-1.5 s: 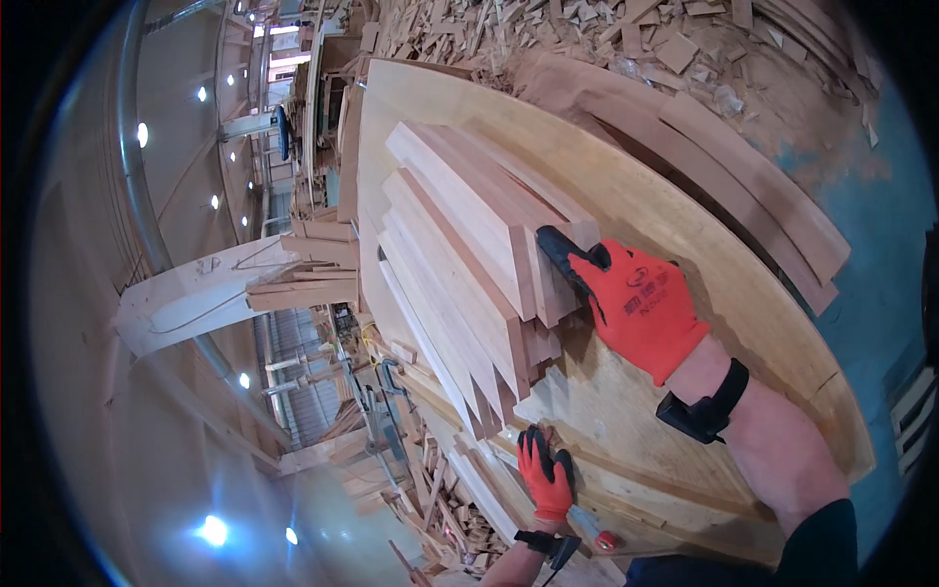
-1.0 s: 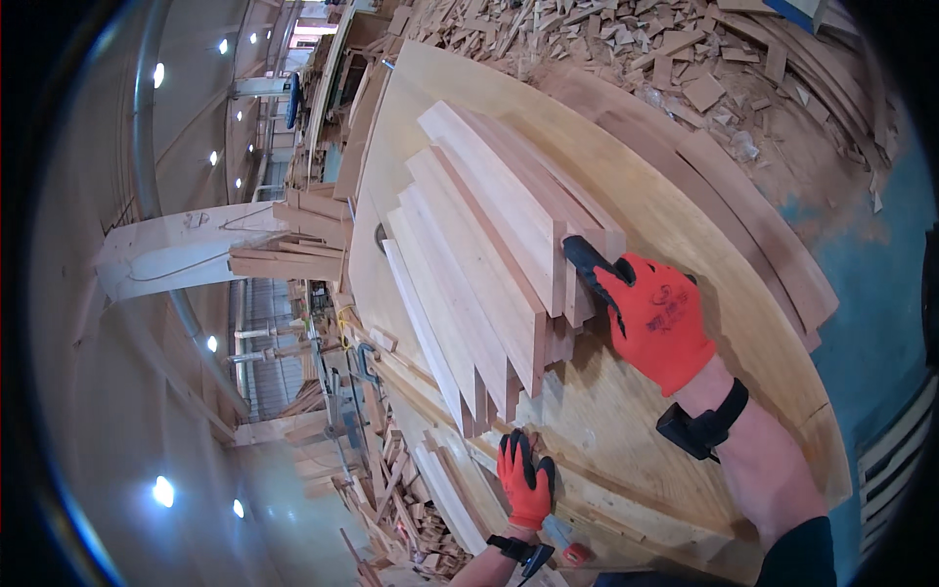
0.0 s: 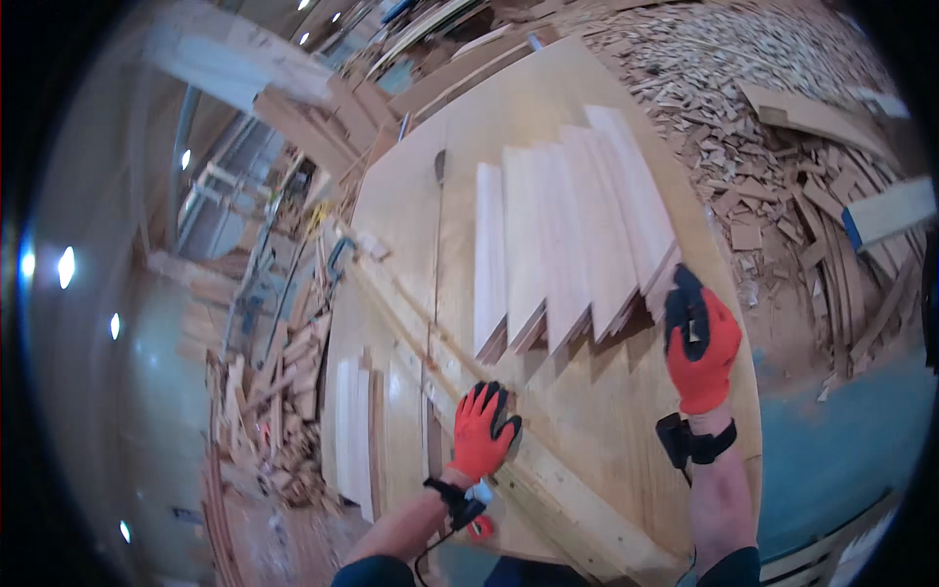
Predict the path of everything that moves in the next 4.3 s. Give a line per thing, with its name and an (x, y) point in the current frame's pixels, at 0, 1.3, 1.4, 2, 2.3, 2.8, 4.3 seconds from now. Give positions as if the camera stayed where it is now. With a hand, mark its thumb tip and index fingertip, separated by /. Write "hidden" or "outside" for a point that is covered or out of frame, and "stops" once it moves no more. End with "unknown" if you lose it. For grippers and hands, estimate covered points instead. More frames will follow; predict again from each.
left hand: (515, 422)/(504, 392) (393, 436)/(368, 409) (397, 435)/(372, 403) (544, 337)/(526, 308) (540, 331)/(524, 307) (546, 556)/(582, 523) (389, 422)/(369, 412)
right hand: (672, 325)/(693, 285) (553, 479)/(562, 456) (566, 469)/(575, 447) (592, 328)/(619, 326) (590, 316)/(620, 311) (519, 337)/(561, 340) (409, 436)/(422, 426)

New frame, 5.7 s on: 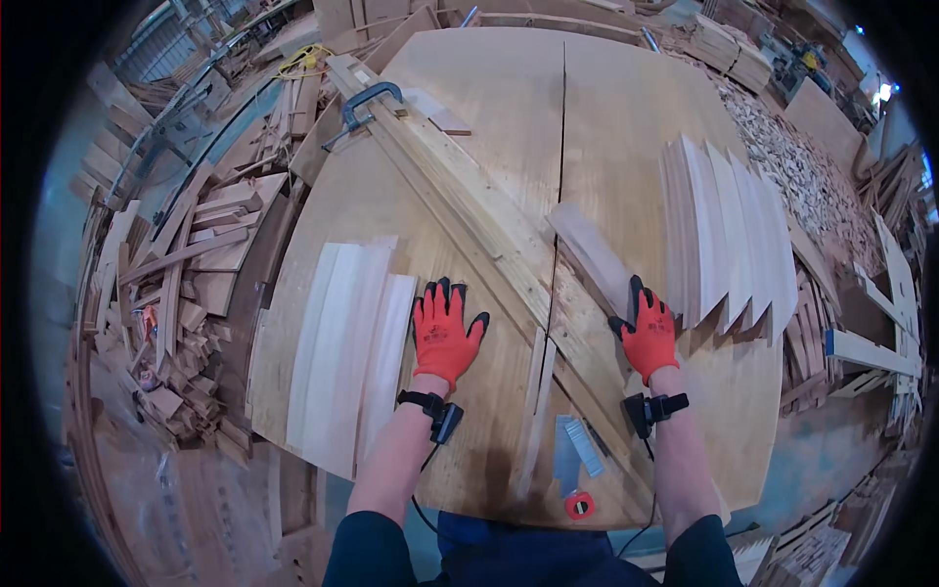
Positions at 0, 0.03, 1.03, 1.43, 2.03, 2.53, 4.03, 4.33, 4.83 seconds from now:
pale wooden plank: (624, 296) (623, 295) (618, 294) (616, 298) (619, 300) (624, 301) (628, 296) (633, 311) (636, 322)
plywood sliding saw table with clamped fence: (552, 257) (552, 257) (551, 250) (550, 251) (556, 228) (556, 233) (573, 231) stops
left hand: (481, 320)/(452, 287) (481, 320)/(452, 287) (480, 310)/(456, 277) (480, 306)/(455, 275) (484, 308)/(460, 274) (487, 310)/(463, 276) (530, 252)/(508, 217) (565, 234)/(546, 213) (747, 280)/(758, 218)
right hand: (619, 325)/(639, 290) (619, 322)/(638, 289) (615, 316)/(626, 289) (611, 315)/(621, 291) (611, 309)/(625, 287) (614, 307)/(627, 285) (611, 325)/(627, 299) (646, 409)/(677, 385) (646, 415)/(683, 392)

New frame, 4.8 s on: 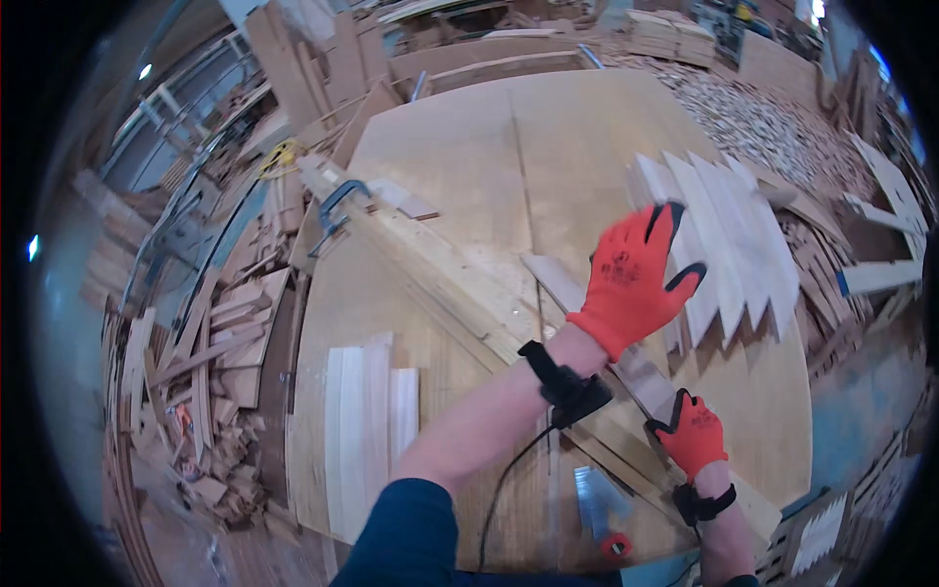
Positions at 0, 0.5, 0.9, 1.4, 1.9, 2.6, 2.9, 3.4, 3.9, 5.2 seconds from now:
pale wooden plank: (616, 349) (511, 273) (484, 255) (497, 266) (497, 258) (499, 254) (500, 252) (503, 254) (502, 265) (485, 246)
left hand: (688, 288)/(680, 226) (506, 297)/(497, 268) (500, 290)/(493, 267) (492, 284)/(486, 264) (492, 279)/(486, 258) unknown
right hand: (652, 427)/(684, 395) (594, 336)/(601, 306) (568, 312)/(573, 288) (576, 319)/(585, 311) (583, 381)/(595, 369) (586, 376)/(597, 369) (584, 377)/(594, 369) (586, 378)/(599, 372) (586, 390)/(595, 381) (526, 293)/(538, 264)

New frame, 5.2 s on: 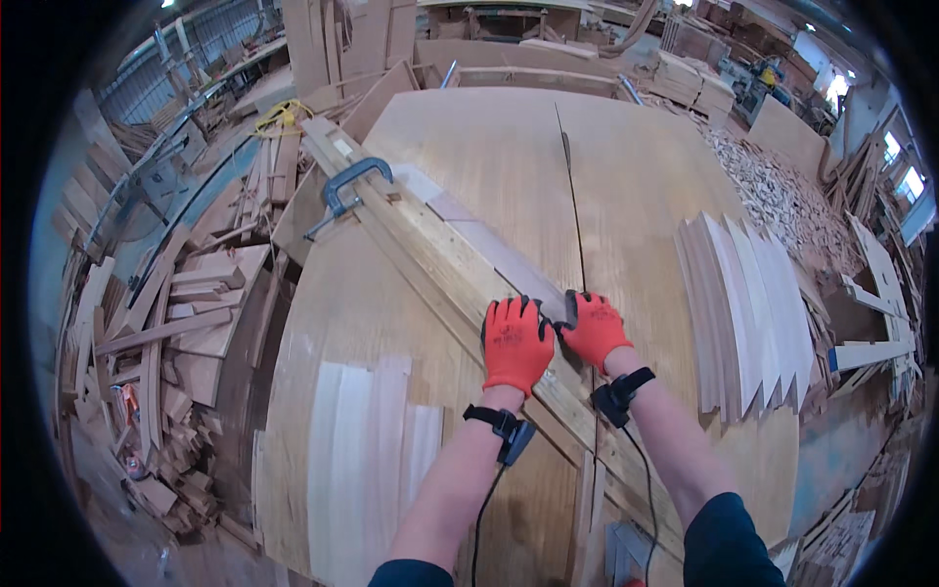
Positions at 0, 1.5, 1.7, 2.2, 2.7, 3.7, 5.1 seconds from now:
pale wooden plank: (516, 270) (801, 309) (796, 299) hidden hidden hidden hidden
pale wooden plank: (423, 455) (423, 455) (427, 481) (438, 540) (415, 542) (680, 403) (657, 380)
left hand: (547, 325)/(534, 304) (528, 320)/(521, 302) (527, 323)/(520, 298) (438, 448)/(392, 410) (401, 427)/(387, 425) (516, 348)/(506, 312) (515, 327)/(510, 293)
right hand: (561, 328)/(574, 294) (807, 362)/(815, 344) (805, 354)/(814, 335) (790, 431)/(799, 404) (643, 548)/(636, 521) (664, 420)/(679, 375) (654, 402)/(659, 372)

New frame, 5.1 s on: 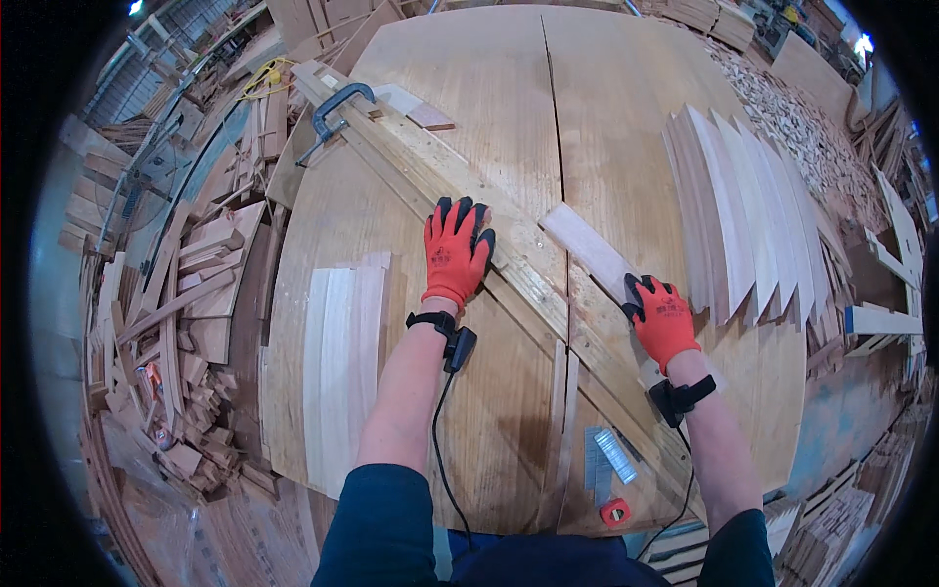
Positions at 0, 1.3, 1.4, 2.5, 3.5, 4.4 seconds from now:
pale wooden plank: (628, 288) (613, 107) (613, 108) (667, 200) (680, 309) (644, 282)
small triangular wood offcut: hidden (551, 70) (551, 70) (551, 70) (567, 229) hidden
plywood sliding saw table with clamped fence: (565, 242) (557, 74) (558, 75) (600, 140) (616, 246) (616, 246)
left hand: (485, 238)/(478, 207) (511, 80)/(503, 65) (512, 80)/(503, 65) (507, 160)/(499, 133) (596, 255)/(566, 229) (598, 283)/(598, 231)
right hand: (633, 316)/(637, 285) (623, 129)/(624, 114) (624, 128)/(624, 114) (652, 211)/(662, 189) (693, 401)/(720, 369) (667, 373)/(702, 339)

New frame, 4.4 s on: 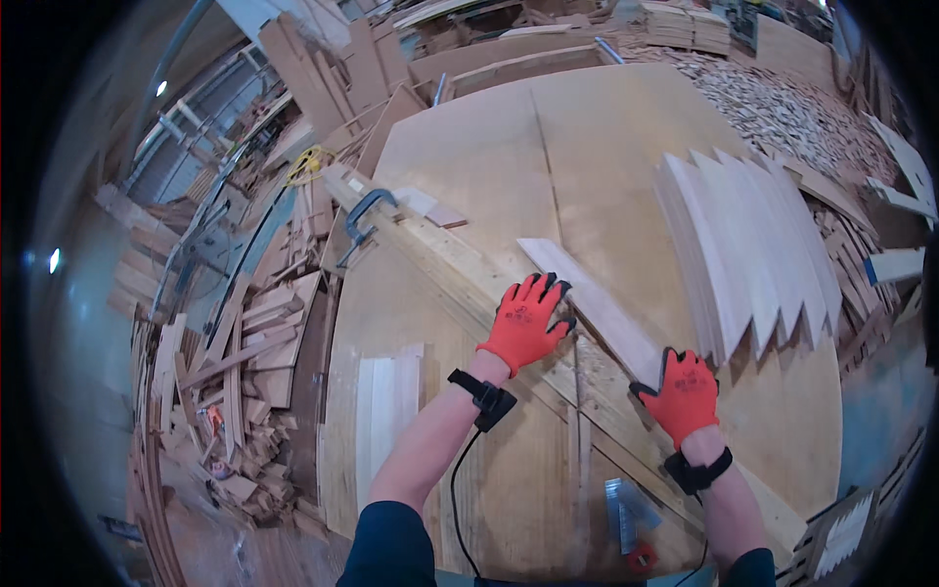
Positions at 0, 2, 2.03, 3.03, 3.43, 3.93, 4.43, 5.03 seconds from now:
pale wooden plank: (602, 316) (527, 272) (529, 271) (538, 268) (543, 267) (537, 273) stops
plywood sliding saw table with clamped fence: (568, 301) (568, 301) (568, 301) (575, 310) (584, 309) (580, 312) (571, 312) (589, 303)
left hand: (567, 323)/(562, 282) (521, 290)/(514, 270) (521, 291)/(513, 270) (537, 288)/(533, 266) (543, 287)/(538, 266) (537, 294)/(532, 272) (523, 300)/(514, 276) (534, 299)/(526, 277)
right hand: (641, 391)/(673, 358) (613, 342)/(620, 329) (615, 349)/(622, 337) (623, 395)/(636, 390) (628, 395)/(641, 390) (622, 401)/(635, 395) (616, 410)/(635, 403) (603, 327)/(627, 313)

